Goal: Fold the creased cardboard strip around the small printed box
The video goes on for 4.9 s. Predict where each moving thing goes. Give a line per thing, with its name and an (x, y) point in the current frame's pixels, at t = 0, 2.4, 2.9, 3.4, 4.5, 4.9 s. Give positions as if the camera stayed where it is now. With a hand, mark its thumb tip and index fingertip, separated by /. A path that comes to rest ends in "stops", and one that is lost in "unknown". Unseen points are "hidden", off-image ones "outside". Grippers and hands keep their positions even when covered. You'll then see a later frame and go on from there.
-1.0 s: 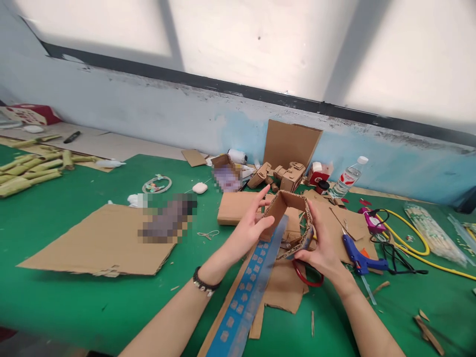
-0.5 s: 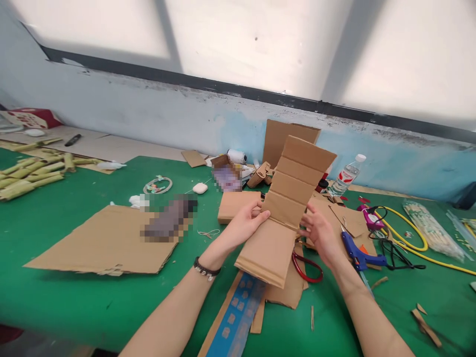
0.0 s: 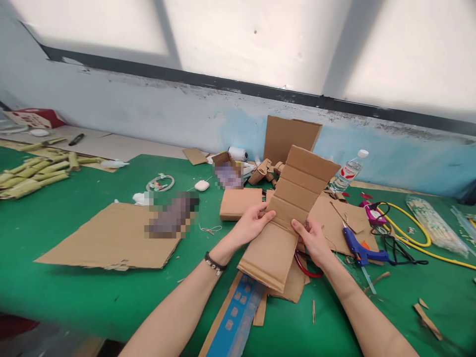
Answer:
creased cardboard strip with blue and red print: (284, 221) (262, 245) (274, 241) (269, 241) (313, 207) (316, 206)
right hand: (293, 219)/(289, 211) (290, 231)/(281, 215) (289, 227)/(283, 222) (287, 229)/(285, 230) (315, 211)/(310, 211) (308, 212)/(305, 212)

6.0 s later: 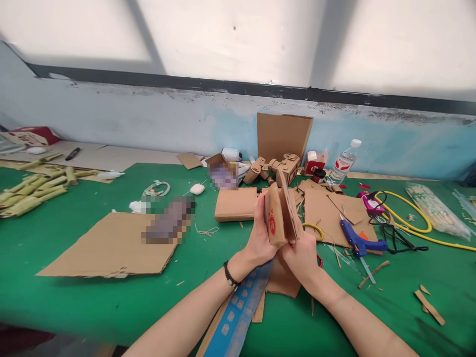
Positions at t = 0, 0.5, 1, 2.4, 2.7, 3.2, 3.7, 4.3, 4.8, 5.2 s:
creased cardboard strip with blue and red print: (283, 211) (294, 210) (292, 210) (288, 213) (287, 211) (284, 213) (284, 214) stops
left hand: (289, 240)/(262, 194) (292, 237)/(274, 192) (297, 240)/(280, 195) (291, 237)/(285, 203) (285, 229)/(283, 196) (287, 232)/(279, 201) (287, 233)/(280, 204) (296, 236)/(280, 206) (296, 238)/(280, 207) (298, 246)/(280, 210)
right hand: (282, 233)/(280, 209) (306, 215)/(310, 189) (305, 221)/(294, 201) (304, 222)/(295, 197) (295, 222)/(295, 197) (296, 221)/(289, 200) (294, 222)/(289, 202) (291, 220)/(286, 199) (294, 220)/(287, 200) (294, 224)/(289, 202)

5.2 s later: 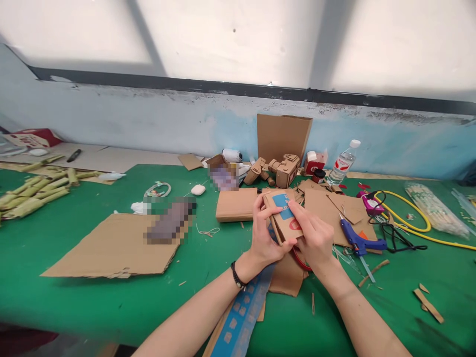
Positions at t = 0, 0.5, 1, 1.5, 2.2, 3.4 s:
creased cardboard strip with blue and red print: (283, 217) (284, 219) (284, 220) (284, 216) (284, 216) (291, 210)
left hand: (298, 245)/(280, 210) (300, 247)/(284, 214) (299, 251)/(284, 212) (293, 240)/(281, 209) (290, 240)/(284, 204) (304, 230)/(300, 198)
right hand: (294, 224)/(289, 203) (295, 225)/(288, 204) (295, 229)/(290, 206) (294, 225)/(286, 205) (296, 225)/(291, 201) (296, 218)/(299, 196)

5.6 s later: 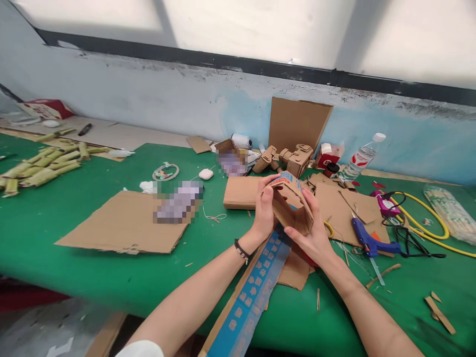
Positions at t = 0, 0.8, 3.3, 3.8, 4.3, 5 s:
creased cardboard strip with blue and red print: (291, 203) (290, 204) (281, 197) (283, 196) (283, 198) (296, 209)
right hand: (285, 227)/(303, 191) (284, 225)/(298, 195) (350, 244)/(379, 212) unknown

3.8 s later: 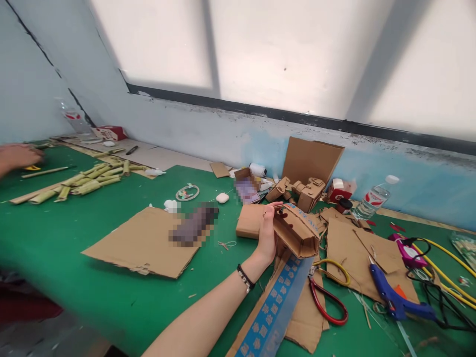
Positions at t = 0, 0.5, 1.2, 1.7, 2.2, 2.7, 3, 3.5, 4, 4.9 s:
creased cardboard strip with blue and red print: (297, 230) (297, 232) (311, 247) (311, 248) (309, 248) (305, 247) (307, 249) (305, 250) (307, 251) (315, 263)
left hand: (271, 205)/(281, 205) (272, 206)/(282, 206) (314, 251)/(315, 229) (310, 251)/(315, 230) (307, 251)/(311, 227) (304, 248)/(309, 226) (304, 244)/(308, 225) (294, 230)/(303, 220) (292, 225)/(302, 217) (300, 235)/(315, 228)

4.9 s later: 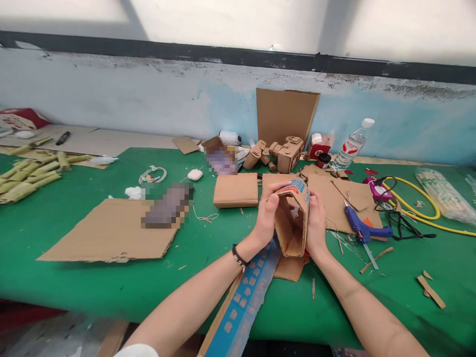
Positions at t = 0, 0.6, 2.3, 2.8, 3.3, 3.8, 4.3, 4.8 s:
creased cardboard strip with blue and red print: (292, 216) (290, 215) (294, 222) (298, 223) (304, 228) (304, 230) (299, 222) (294, 222)
left hand: (272, 194)/(289, 185) (270, 190)/(287, 184) (289, 206)/(303, 194) (286, 199)/(297, 191) (294, 206)/(302, 195) (303, 215)/(312, 202) (284, 194)/(297, 190) (282, 194)/(296, 190)
right hand: (314, 196)/(302, 191) (304, 191)/(294, 204) (302, 193)/(294, 205) (319, 187)/(306, 203) unknown

